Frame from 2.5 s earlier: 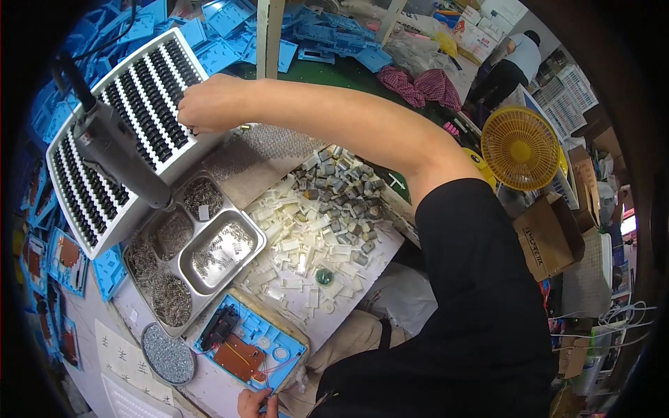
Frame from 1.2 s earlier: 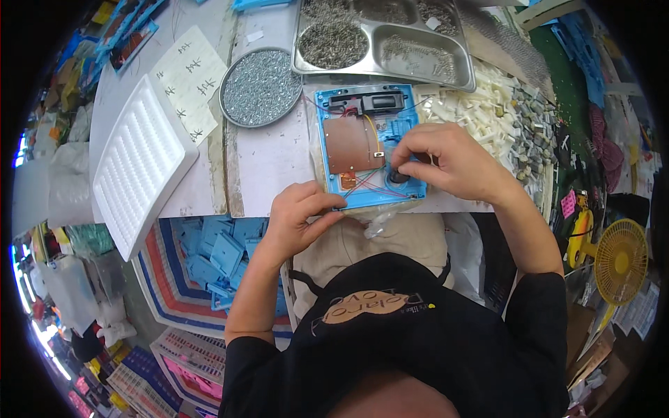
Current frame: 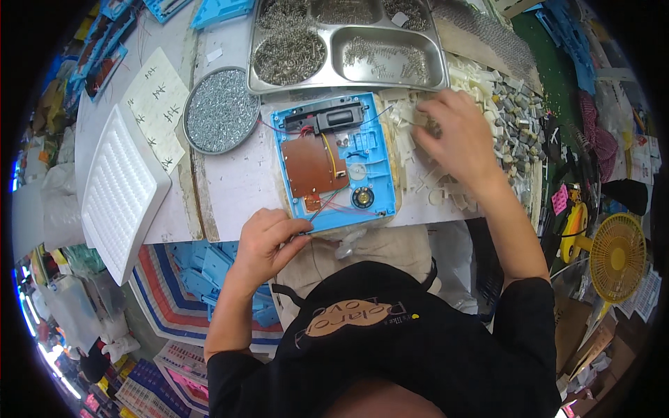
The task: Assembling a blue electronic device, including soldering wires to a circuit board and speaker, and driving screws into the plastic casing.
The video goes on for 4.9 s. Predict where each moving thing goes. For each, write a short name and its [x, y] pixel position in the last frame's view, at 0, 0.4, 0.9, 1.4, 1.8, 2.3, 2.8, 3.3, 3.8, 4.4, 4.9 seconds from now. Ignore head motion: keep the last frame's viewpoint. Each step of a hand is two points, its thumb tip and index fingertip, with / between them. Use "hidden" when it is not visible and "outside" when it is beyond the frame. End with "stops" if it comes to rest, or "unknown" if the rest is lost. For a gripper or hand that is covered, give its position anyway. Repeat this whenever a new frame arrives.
white plastic button piece: hidden [443, 128] [481, 157] [406, 205] [407, 211] [450, 197] [454, 196] [388, 171] [371, 170] stops
small metal spring: hidden [360, 67] [418, 62] [376, 206] [382, 210] [421, 201] [424, 193] [363, 171] [354, 174] hidden hidden
thin yellow wire: [329, 154] [329, 154] [329, 154] [329, 154] [329, 154] [329, 154] [329, 140] [308, 138] [323, 148] [323, 154] [323, 154]
left hand: [305, 240]/[307, 228] [366, 73]/[360, 65] [406, 72]/[409, 56] [359, 205]/[376, 205] [365, 205]/[377, 211] [376, 164]/[377, 149] [369, 183]/[368, 174] [334, 162]/[332, 161] [339, 161]/[332, 162] outside unknown
right hand: [423, 126]/[427, 116] [442, 140]/[443, 119] [472, 174]/[478, 145] [421, 218]/[412, 195] [429, 221]/[417, 199] [448, 218]/[444, 185] [452, 214]/[453, 182] [405, 180]/[400, 161] [386, 178]/[382, 162] [471, 132]/[474, 111] [499, 105]/[505, 99]

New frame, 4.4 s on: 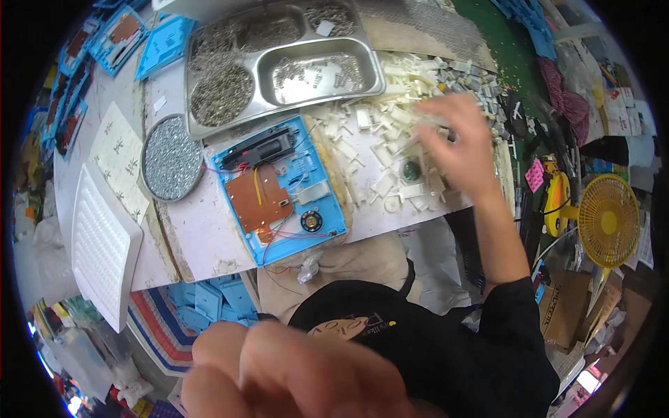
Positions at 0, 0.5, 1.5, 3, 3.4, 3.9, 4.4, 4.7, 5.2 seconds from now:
grey and silver metal component: hidden [452, 89] [476, 184] [393, 198] [359, 210] [365, 229] [361, 230] [367, 219] [380, 197]
small metal spring: hidden hidden hidden [351, 231] [350, 225] [349, 228] [347, 235] [350, 222] [364, 196]
right hand: [421, 130]/[420, 108] [455, 94]/[460, 86] [491, 209]/[479, 164] [395, 212]/[385, 175] [363, 227]/[345, 190] [370, 238]/[361, 224] [375, 242]/[358, 232] [377, 225]/[367, 215] [384, 203]/[383, 193]

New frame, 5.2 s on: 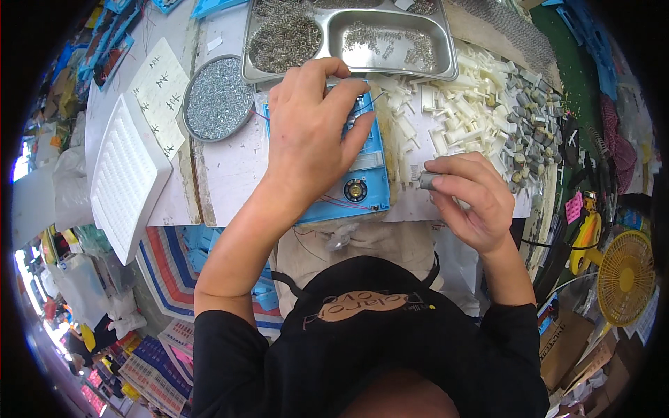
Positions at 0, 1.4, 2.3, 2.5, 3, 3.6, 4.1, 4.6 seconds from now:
grey and silver metal component: [429, 181] [372, 130] [361, 130] stops
black soldering iron: hidden hidden hidden hidden [610, 209] [452, 181] [434, 180] [455, 181]
thin yellow wire: [312, 142] [312, 142] hidden hidden [337, 126] [321, 129] [321, 128] [355, 136]
left hand: [362, 116]/[360, 90] [296, 175]/[291, 160] [328, 141]/[332, 133] [320, 138]/[323, 134] [329, 136]/[324, 130] [312, 141]/[305, 134] [313, 137]/[307, 132] [342, 144]/[340, 137]
right hand: [431, 188]/[436, 177] [379, 141]/[377, 122] [387, 141]/[393, 132] [536, 141]/[539, 138] [614, 207]/[613, 197] [437, 190]/[453, 163] [418, 189]/[431, 163] [441, 187]/[456, 166]

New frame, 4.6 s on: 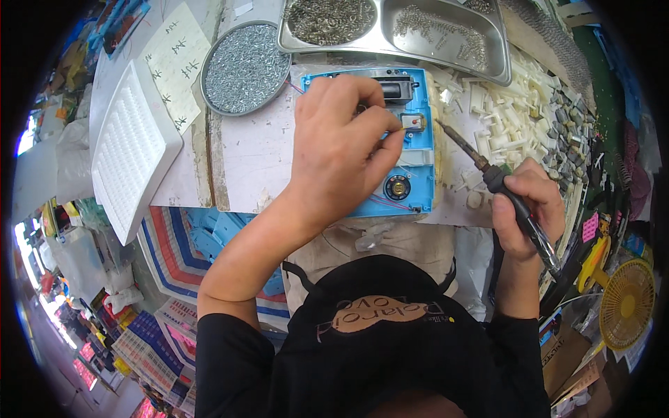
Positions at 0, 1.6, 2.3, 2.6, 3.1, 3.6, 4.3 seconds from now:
right hand: [489, 197]/[509, 179] [482, 193]/[501, 178] [486, 195]/[504, 178] [480, 195]/[500, 180] stops

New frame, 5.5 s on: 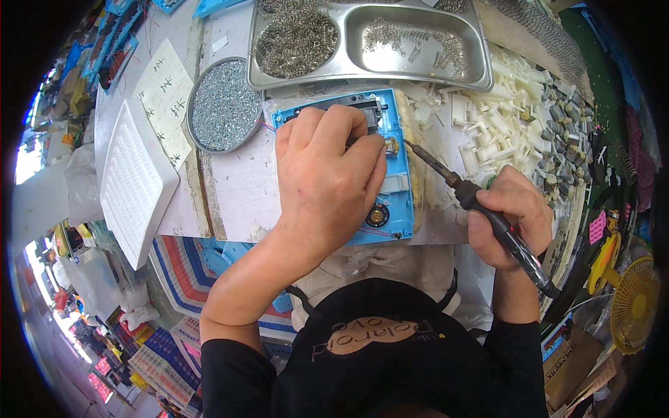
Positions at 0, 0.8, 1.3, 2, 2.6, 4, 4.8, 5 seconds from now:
black soldering iron: [482, 209] [470, 210] [479, 211] [474, 209] [474, 211] [464, 202] [389, 120] [384, 124]
left hand: [374, 153]/[371, 152] [375, 152]/[369, 155] [375, 153]/[369, 157] [375, 153]/[371, 154] [376, 153]/[372, 154] [338, 151]/[330, 143] [341, 147]/[337, 137] [338, 148]/[329, 138]
right hand: [464, 209]/[484, 193] [452, 209]/[467, 195] [461, 214]/[479, 196] [453, 208]/[470, 194] [454, 209]/[471, 198] [449, 204]/[470, 183] [362, 140]/[352, 75] [359, 136]/[344, 82]

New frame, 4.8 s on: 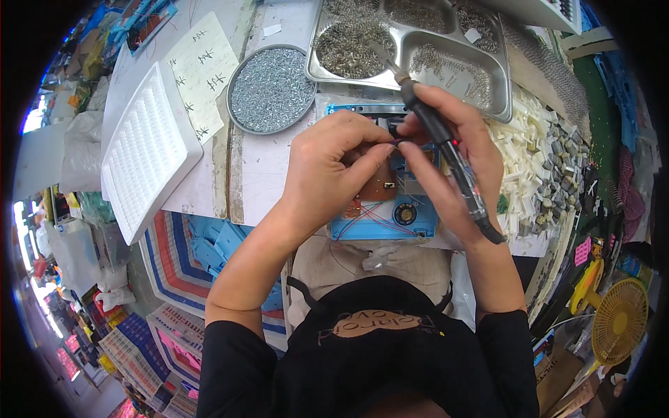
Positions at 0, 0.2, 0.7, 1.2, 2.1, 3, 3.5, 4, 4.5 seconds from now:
black soldering iron: [438, 133] [432, 135] [469, 155] [460, 207] [454, 209] [467, 206] [459, 201] [455, 196] [455, 195]
right hand: [409, 146]/[418, 90] [406, 142]/[410, 94] [442, 166]/[464, 130] [444, 210]/[454, 189] [442, 205]/[438, 192] [454, 208]/[460, 191] [447, 202]/[451, 183] [442, 197]/[445, 178] [444, 196]/[445, 177]

